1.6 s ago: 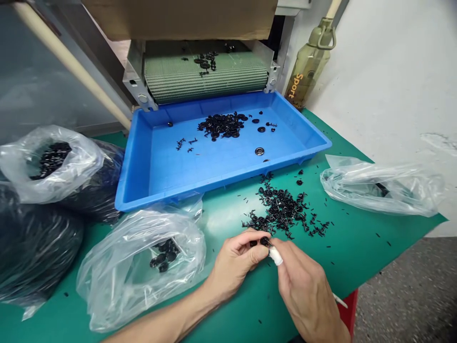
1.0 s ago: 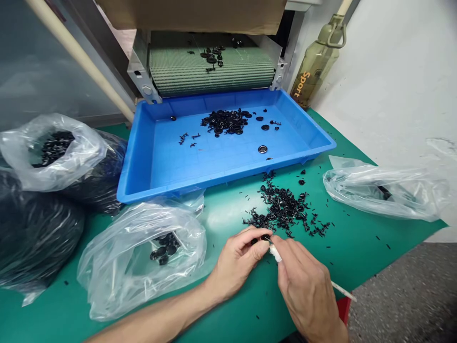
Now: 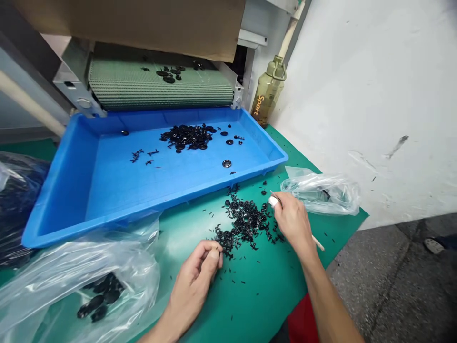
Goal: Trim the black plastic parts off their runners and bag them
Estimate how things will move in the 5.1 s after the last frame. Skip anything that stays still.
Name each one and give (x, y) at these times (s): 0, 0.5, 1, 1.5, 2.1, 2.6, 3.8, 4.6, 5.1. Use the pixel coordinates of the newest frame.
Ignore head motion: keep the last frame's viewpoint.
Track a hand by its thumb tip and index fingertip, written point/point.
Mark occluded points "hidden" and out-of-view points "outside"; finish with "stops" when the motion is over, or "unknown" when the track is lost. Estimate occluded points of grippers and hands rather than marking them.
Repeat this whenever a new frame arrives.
slim white-handled trimming knife: (316, 243) (291, 268) (292, 301) (287, 296) (314, 268) hidden (289, 297) (282, 301) (317, 250)
small black plastic part: hidden (227, 241) (224, 250) (223, 254) hidden hidden hidden hidden hidden
small black plastic part: hidden hidden hidden hidden hidden (251, 216) (224, 251) (223, 252) hidden
left hand: (219, 249)/(221, 258) (219, 247)/(229, 246) (221, 250)/(226, 248) (227, 258)/(231, 253) (217, 248)/(222, 252) (221, 249)/(223, 250) (221, 252)/(230, 244) (221, 251)/(224, 247) (215, 245)/(220, 246)
right hand: (277, 203)/(270, 200) (245, 240)/(227, 236) (247, 265)/(234, 249) (237, 267)/(229, 254) (270, 218)/(259, 212) (260, 213)/(250, 208) (239, 265)/(229, 250) (235, 260)/(221, 255) (276, 213)/(266, 204)

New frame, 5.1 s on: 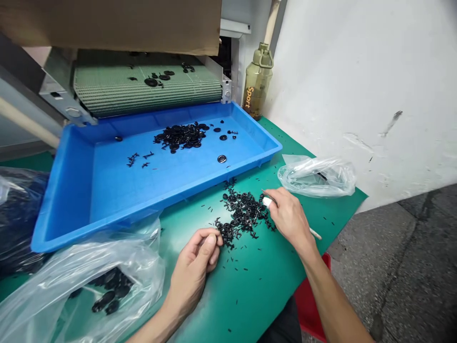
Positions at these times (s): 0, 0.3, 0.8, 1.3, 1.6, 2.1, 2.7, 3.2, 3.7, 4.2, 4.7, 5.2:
slim white-handled trimming knife: (314, 233) (316, 225) (231, 233) (286, 260) (290, 266) (288, 295) (287, 278) (318, 265) (246, 248) (291, 269) (296, 265) (287, 282)
small black plastic part: hidden (263, 198) (222, 241) (223, 240) (224, 243) (225, 244) (224, 244) hidden hidden hidden hidden hidden
left hand: (214, 237)/(219, 238) (212, 232)/(217, 236) (217, 239)/(230, 236) (218, 240)/(226, 235) (221, 241)/(229, 238) (222, 240)/(230, 236) (225, 244)/(230, 242) (218, 238)/(223, 236) (222, 239)/(235, 244) (225, 245)/(228, 237) (230, 249)/(232, 243) (227, 245)/(229, 239)
right hand: (273, 202)/(263, 194) (272, 201)/(261, 197) (230, 242)/(220, 240) (239, 249)/(228, 241) (240, 251)/(230, 242) (238, 261)/(229, 243) (241, 251)/(227, 250) (272, 224)/(263, 216) (245, 244)/(231, 247) (248, 253)/(232, 241) (244, 254)/(234, 248) (242, 248)/(235, 257)

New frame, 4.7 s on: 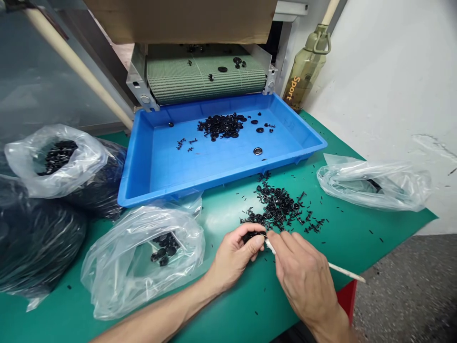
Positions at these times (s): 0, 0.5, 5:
slim white-handled trimming knife: (339, 270) (323, 284) hidden

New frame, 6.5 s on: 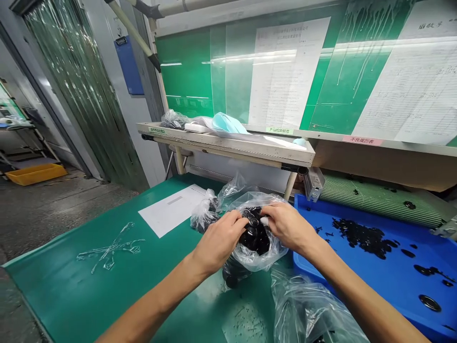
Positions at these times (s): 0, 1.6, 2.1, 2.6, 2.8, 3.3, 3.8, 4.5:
round black plastic disc: hidden hidden hidden hidden hidden (225, 225) (249, 261) (256, 271)
left hand: (244, 228)/(249, 226) (229, 242)/(243, 237) (234, 239)/(237, 239) (232, 221)/(236, 224) (236, 231)/(231, 242) (223, 222)/(223, 235) (249, 256)/(254, 269) (254, 266)/(253, 284)

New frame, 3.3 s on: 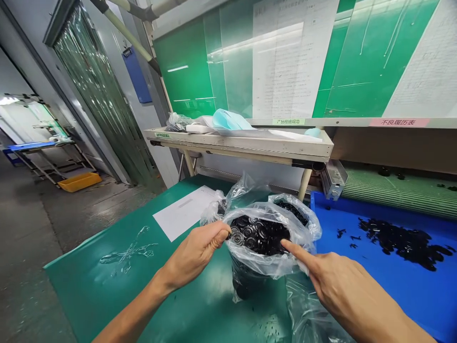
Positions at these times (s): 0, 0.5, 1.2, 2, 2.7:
round black plastic disc: (229, 234) (256, 280) (265, 292) (277, 291) (276, 296)
left hand: (227, 232)/(228, 245) (256, 275)/(263, 289) (263, 286)/(263, 306) (275, 291)/(272, 306) (275, 297)/(273, 308)
right hand: (315, 269)/(284, 243) (318, 279)/(286, 253) (302, 256)/(288, 255) (294, 244)/(302, 257) (310, 246)/(304, 255)

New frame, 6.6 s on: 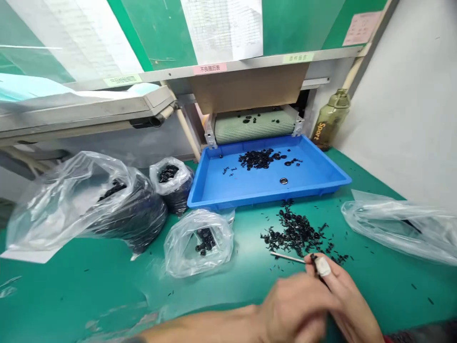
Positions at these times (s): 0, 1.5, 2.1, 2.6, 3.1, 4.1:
slim white-handled trimming knife: (291, 258) hidden (291, 259) (338, 273) (375, 309) (341, 297)
small black plastic part: hidden hidden hidden hidden (284, 242) (280, 251)
right hand: (315, 262)/(308, 268) (152, 152)/(156, 159) (316, 259)/(305, 255) (307, 266)/(294, 265) (320, 268)/(302, 251) (295, 264)/(286, 254)

